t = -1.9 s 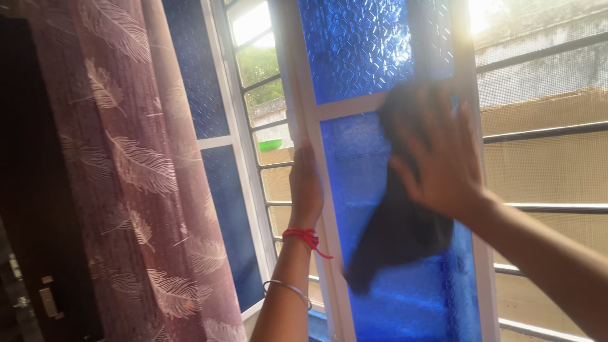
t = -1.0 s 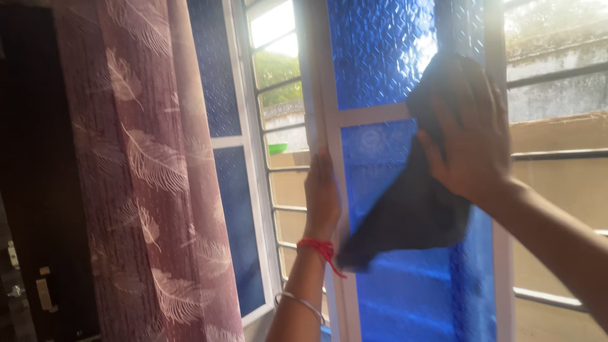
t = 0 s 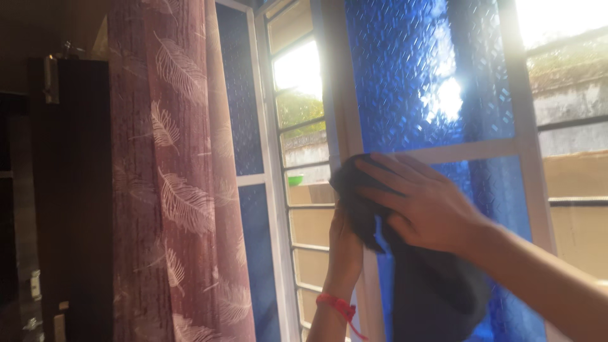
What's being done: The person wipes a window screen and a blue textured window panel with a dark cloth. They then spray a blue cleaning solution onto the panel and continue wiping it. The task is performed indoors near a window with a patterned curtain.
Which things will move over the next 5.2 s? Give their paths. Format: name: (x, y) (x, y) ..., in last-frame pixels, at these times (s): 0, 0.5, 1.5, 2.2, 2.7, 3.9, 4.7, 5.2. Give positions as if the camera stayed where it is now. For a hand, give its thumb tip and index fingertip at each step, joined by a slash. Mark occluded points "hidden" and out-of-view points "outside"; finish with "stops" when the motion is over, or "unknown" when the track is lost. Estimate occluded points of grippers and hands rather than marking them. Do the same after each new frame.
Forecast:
dark cloth: (418, 256) outside (451, 341) outside outside (480, 296) (383, 299) outside
left hand: (349, 210)/(356, 197) (311, 212)/(364, 208) (356, 223)/(363, 236) (356, 227)/(362, 241) (354, 229)/(356, 234) (359, 232)/(364, 251) (310, 228)/(354, 225) (317, 233)/(358, 234)
right hand: (397, 221)/(365, 193) outside/(367, 312) (450, 314)/(449, 264) (398, 335)/(408, 273) outside/(495, 306) (467, 269)/(502, 223) (384, 263)/(383, 214) outside

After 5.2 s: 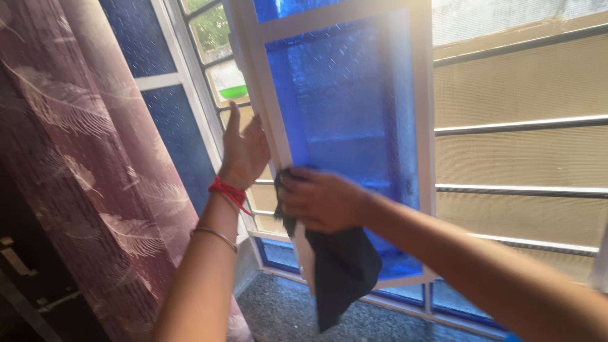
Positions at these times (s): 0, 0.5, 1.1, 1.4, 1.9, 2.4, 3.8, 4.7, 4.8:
dark cloth: (333, 247) (343, 275) (342, 176) (331, 197) (342, 220) (356, 260) (355, 263) (349, 275) (377, 271)
left hand: (228, 104)/(275, 105) (258, 136)/(288, 138) (275, 154)/(295, 154) (280, 155)/(301, 157) (277, 157)/(297, 155) (278, 158)/(299, 158) (279, 159)/(300, 162) stops
right hand: (299, 220)/(285, 202) (318, 247)/(306, 230) (360, 144)/(339, 127) (342, 175)/(334, 146) (346, 192)/(339, 162) (370, 230)/(379, 201) (357, 246)/(349, 217) (350, 261)/(332, 240) (373, 255)/(357, 234)

